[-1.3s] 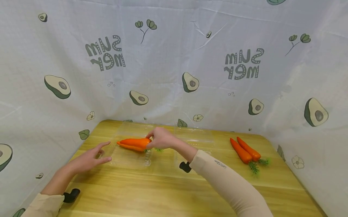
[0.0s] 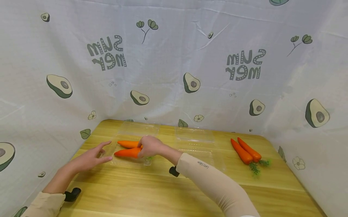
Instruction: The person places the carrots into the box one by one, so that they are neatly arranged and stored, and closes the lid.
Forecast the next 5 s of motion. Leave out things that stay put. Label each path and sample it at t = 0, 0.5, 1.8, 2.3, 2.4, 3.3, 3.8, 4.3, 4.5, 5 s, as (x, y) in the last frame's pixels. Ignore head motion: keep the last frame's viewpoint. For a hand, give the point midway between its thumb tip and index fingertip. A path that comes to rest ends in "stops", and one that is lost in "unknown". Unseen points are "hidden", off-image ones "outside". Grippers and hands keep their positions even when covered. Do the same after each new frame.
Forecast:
left hand: (117, 151) (117, 151) (120, 139) (123, 132) (123, 131) stops
right hand: (145, 156) (135, 154) (149, 140) (155, 132) (156, 132) (164, 129) (164, 130) (163, 134) stops

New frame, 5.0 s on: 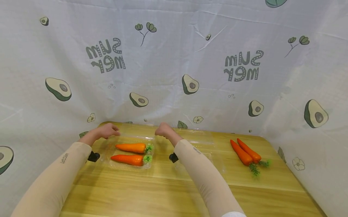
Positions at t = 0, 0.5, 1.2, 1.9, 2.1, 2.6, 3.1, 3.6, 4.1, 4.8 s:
left hand: (125, 133) (123, 133) (123, 131) (120, 125) (120, 125) (118, 125) (116, 127) (112, 129) (110, 133) (110, 138)
right hand: (163, 135) (164, 132) (166, 130) (164, 129) (163, 129) (163, 130) (163, 133) (158, 135) (157, 139) (160, 155)

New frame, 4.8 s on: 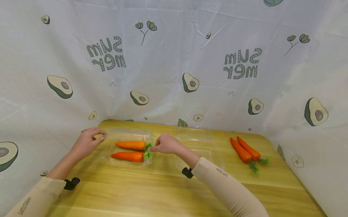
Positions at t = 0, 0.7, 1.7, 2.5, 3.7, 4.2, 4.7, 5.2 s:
left hand: (111, 136) (111, 141) (112, 148) (108, 161) (110, 162) (110, 161) (111, 158) (112, 157)
right hand: (161, 153) (162, 156) (160, 156) (158, 157) (152, 166) stops

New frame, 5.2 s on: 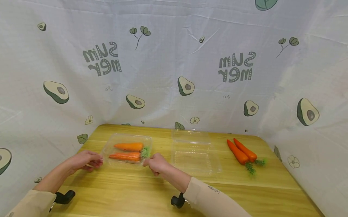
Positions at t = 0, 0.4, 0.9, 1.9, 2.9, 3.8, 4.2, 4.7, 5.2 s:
left hand: (108, 162) (107, 161) (102, 150) (156, 152) (179, 154) (183, 160) stops
right hand: (150, 168) (151, 166) (151, 166) (177, 152) (208, 146) (226, 144) (233, 144) (243, 145) (249, 150)

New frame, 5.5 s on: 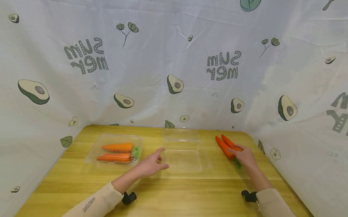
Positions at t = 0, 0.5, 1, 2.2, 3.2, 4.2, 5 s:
orange carrot with green top: (226, 149) (226, 149) (226, 149) (224, 150) (223, 151) (223, 149) (219, 144)
right hand: (238, 148) (238, 150) (239, 152) (237, 154) (236, 155) (236, 153) (234, 148)

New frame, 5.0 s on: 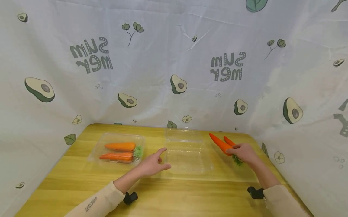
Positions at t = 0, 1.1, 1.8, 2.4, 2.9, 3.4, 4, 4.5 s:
orange carrot with green top: (222, 146) (211, 140) (202, 141) (195, 145) (190, 147) (186, 150) stops
right hand: (237, 150) (225, 144) (216, 144) (209, 147) (205, 149) (200, 150) (200, 151) (200, 153)

